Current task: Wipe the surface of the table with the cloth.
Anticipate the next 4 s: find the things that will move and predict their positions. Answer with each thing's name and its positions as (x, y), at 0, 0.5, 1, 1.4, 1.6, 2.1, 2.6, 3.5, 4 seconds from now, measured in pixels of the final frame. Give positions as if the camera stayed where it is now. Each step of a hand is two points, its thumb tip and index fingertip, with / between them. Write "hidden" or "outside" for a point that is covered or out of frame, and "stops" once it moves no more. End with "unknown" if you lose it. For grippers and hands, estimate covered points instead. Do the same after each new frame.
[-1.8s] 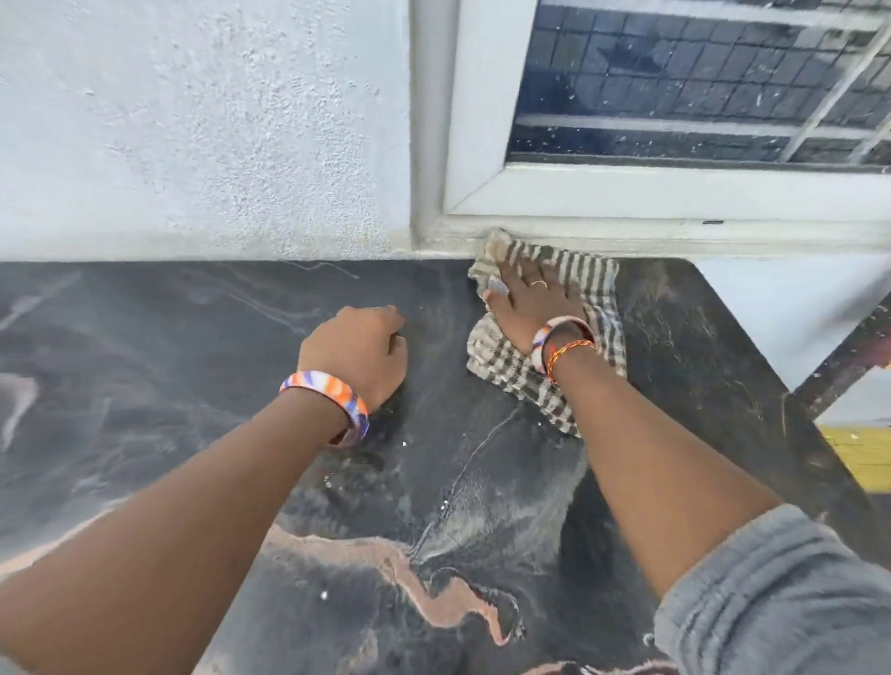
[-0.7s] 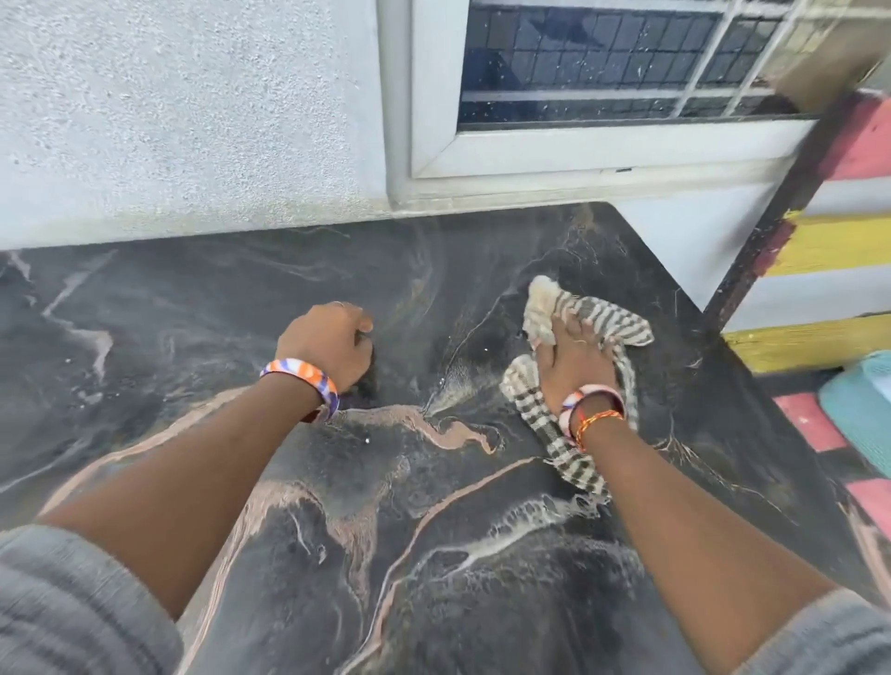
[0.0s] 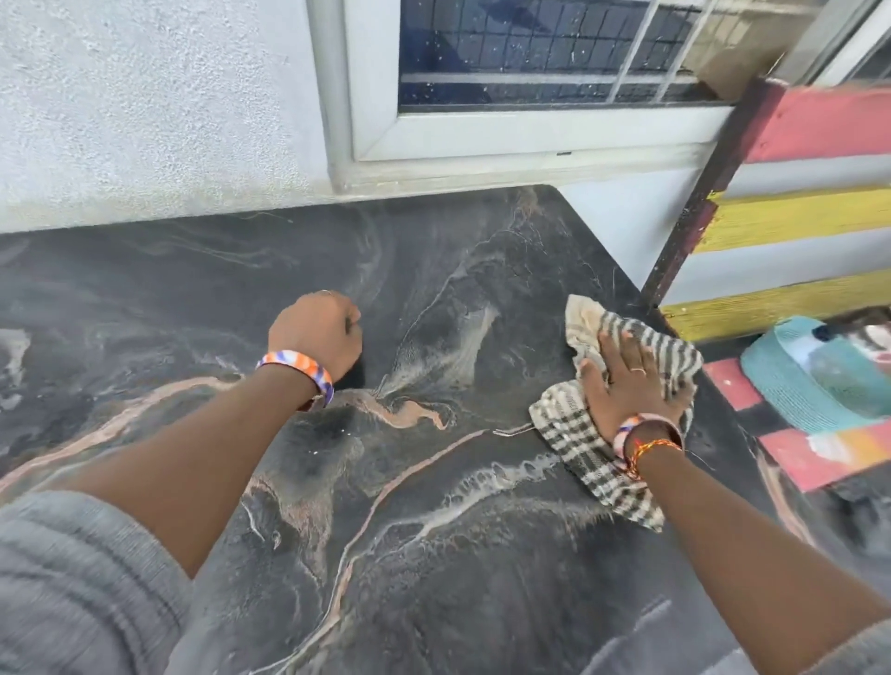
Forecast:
checkered cloth: (615, 406) (471, 416) (405, 258) (543, 230) (541, 249) (580, 297) (655, 399) (749, 530) (757, 554)
left hand: (345, 317)/(353, 314) (364, 254)/(344, 302) (361, 182)/(354, 220) (473, 171)/(459, 200) (520, 179)/(509, 208) (577, 217)/(562, 250) (583, 332)/(573, 346) (609, 471)/(603, 488) (562, 558)/(553, 518)
right hand: (585, 361)/(600, 332) (420, 397)/(411, 347) (371, 232)/(357, 207) (538, 197)/(547, 187) (569, 194)/(560, 221) (609, 240)/(596, 275) (685, 334)/(675, 370) (812, 486)/(796, 506) (800, 543)/(811, 510)

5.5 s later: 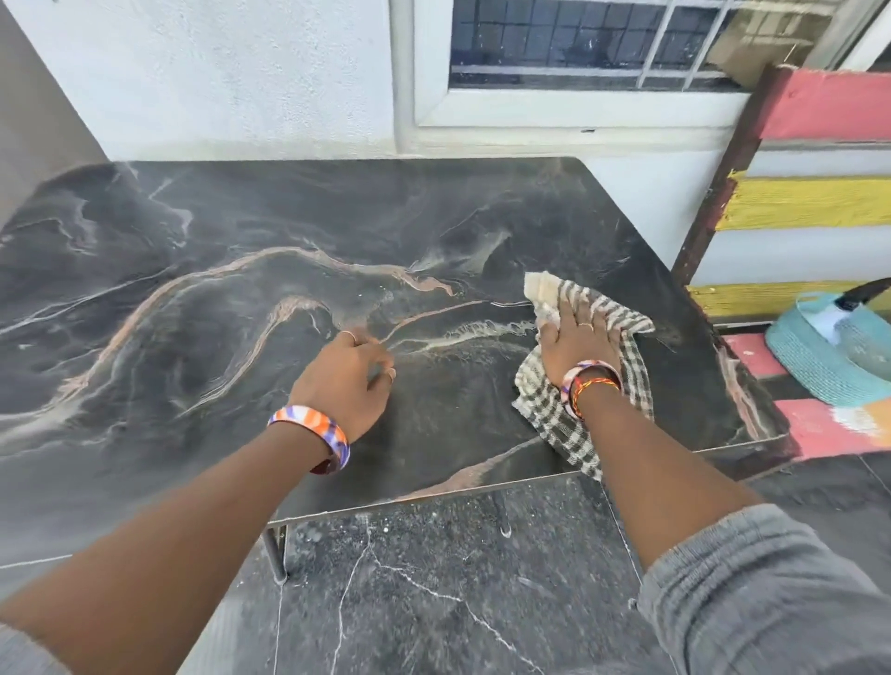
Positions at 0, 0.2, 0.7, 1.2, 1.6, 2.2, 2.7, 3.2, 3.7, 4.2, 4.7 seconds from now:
checkered cloth: (582, 369) (488, 360) (206, 487) (486, 450) (654, 426) (419, 459) (41, 513) outside (297, 436) (490, 326) (486, 236)
left hand: (383, 366)/(387, 363) (276, 384)/(289, 387) (75, 409)/(35, 463) (309, 416)/(288, 447) (471, 430)/(439, 454) (276, 439)/(286, 428) outside outside (123, 406)/(132, 376) (367, 275)/(370, 260) (356, 209)/(346, 189)
right hand: (551, 324)/(568, 297) (446, 318)/(461, 288) (104, 480)/(122, 425) (472, 503)/(469, 445) (641, 460)/(642, 389) (402, 536)/(399, 461) outside outside (262, 394)/(296, 348) (466, 280)/(495, 257) (463, 197)/(485, 185)

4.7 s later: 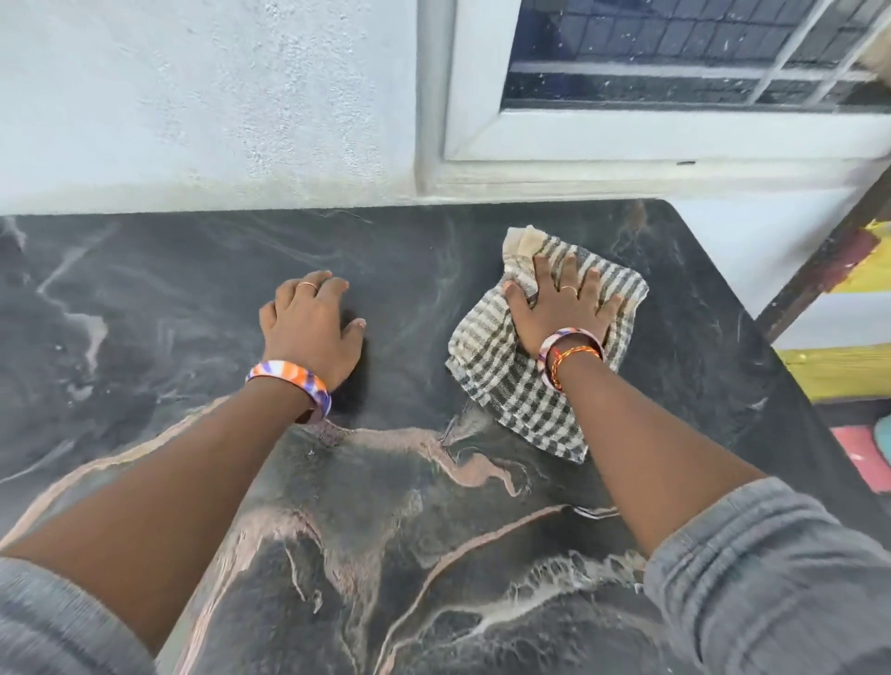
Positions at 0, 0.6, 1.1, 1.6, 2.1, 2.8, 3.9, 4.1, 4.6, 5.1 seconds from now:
checkered cloth: (543, 337) (368, 276) (149, 282) (4, 272) outside (174, 427) outside outside outside outside
left hand: (358, 316)/(342, 277) (160, 291)/(151, 269) outside outside outside outside outside outside outside outside
right hand: (514, 283)/(544, 257) (320, 232)/(346, 205) (66, 243)/(99, 209) outside outside (130, 382)/(186, 337) outside outside outside outside

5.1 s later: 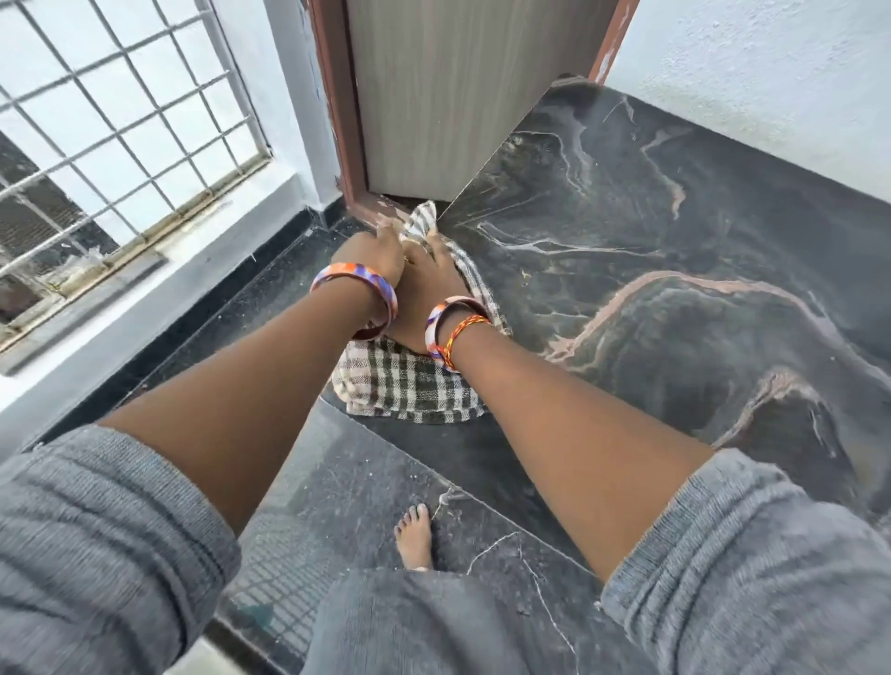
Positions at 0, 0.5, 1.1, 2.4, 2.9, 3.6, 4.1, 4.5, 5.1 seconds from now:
checkered cloth: (415, 334) (482, 425) outside (548, 460) (503, 233) (693, 199) (634, 264) (430, 394) (792, 620)
left hand: (384, 223)/(375, 255) (463, 390)/(442, 344) (794, 570)/(753, 519) (570, 263)/(555, 280) (490, 108)/(475, 130) (611, 147)/(611, 119) (527, 171)/(529, 147) (421, 268)/(431, 255) (546, 394)/(560, 366)
right hand: (367, 301)/(364, 268) (425, 488)/(417, 406) outside (492, 410)/(508, 347) (491, 163)/(494, 138) (712, 154)/(729, 136) (642, 230)/(652, 199) (418, 351)/(417, 303) (739, 534)/(809, 519)

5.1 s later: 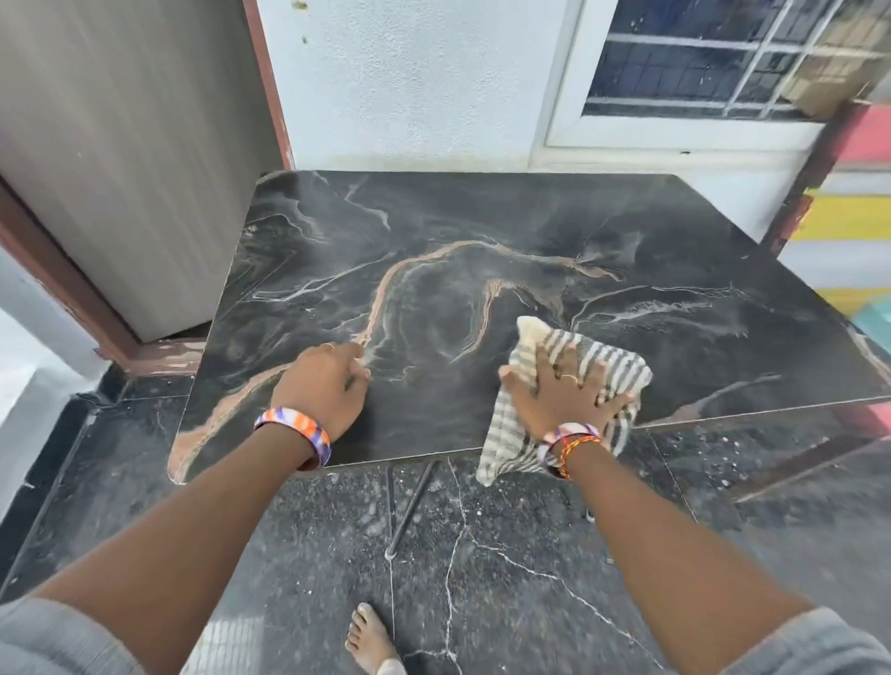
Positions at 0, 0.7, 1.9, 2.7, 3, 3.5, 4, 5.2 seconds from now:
checkered cloth: (560, 395) (508, 289) (539, 209) (685, 231) (669, 248) (553, 279) (700, 309) (640, 385)
left hand: (358, 365)/(359, 346) (372, 258)/(368, 251) (482, 197)/(476, 190) (574, 199)/(574, 196) (540, 205)/(539, 207) (464, 244)/(465, 248) (578, 261)/(574, 264) (440, 349)/(441, 343)
right hand: (509, 371)/(538, 343) (477, 255)/(474, 237) (521, 181)/(515, 169) (692, 200)/(701, 193) (645, 219)/(647, 207) (515, 269)/(500, 249) (675, 276)/(665, 258) (588, 365)/(587, 333)

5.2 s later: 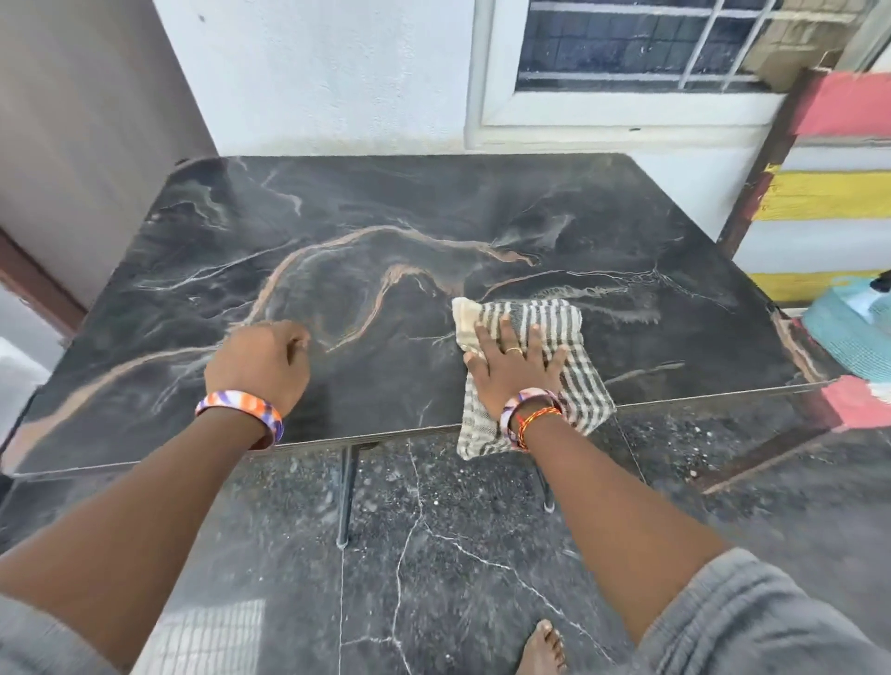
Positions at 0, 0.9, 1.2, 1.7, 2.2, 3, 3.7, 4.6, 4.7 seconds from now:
checkered cloth: (529, 373) (138, 431) (245, 420) (575, 391) (767, 374) (724, 310) (619, 199) (767, 357) (801, 394)
left hand: (293, 338)/(304, 331) outside (83, 460)/(100, 443) (439, 370)/(437, 371) (663, 337)/(646, 344) (676, 213)/(670, 218) (589, 164)/(588, 162) (729, 280)/(714, 286) (748, 314)/(737, 318)
right hand: (473, 352)/(481, 319) (65, 500)/outside (253, 461)/(148, 459) (628, 445)/(535, 415) (821, 456)/(726, 379) (711, 266)/(706, 245) (617, 163)/(615, 154) (752, 303)/(740, 284) (784, 329)/(768, 311)

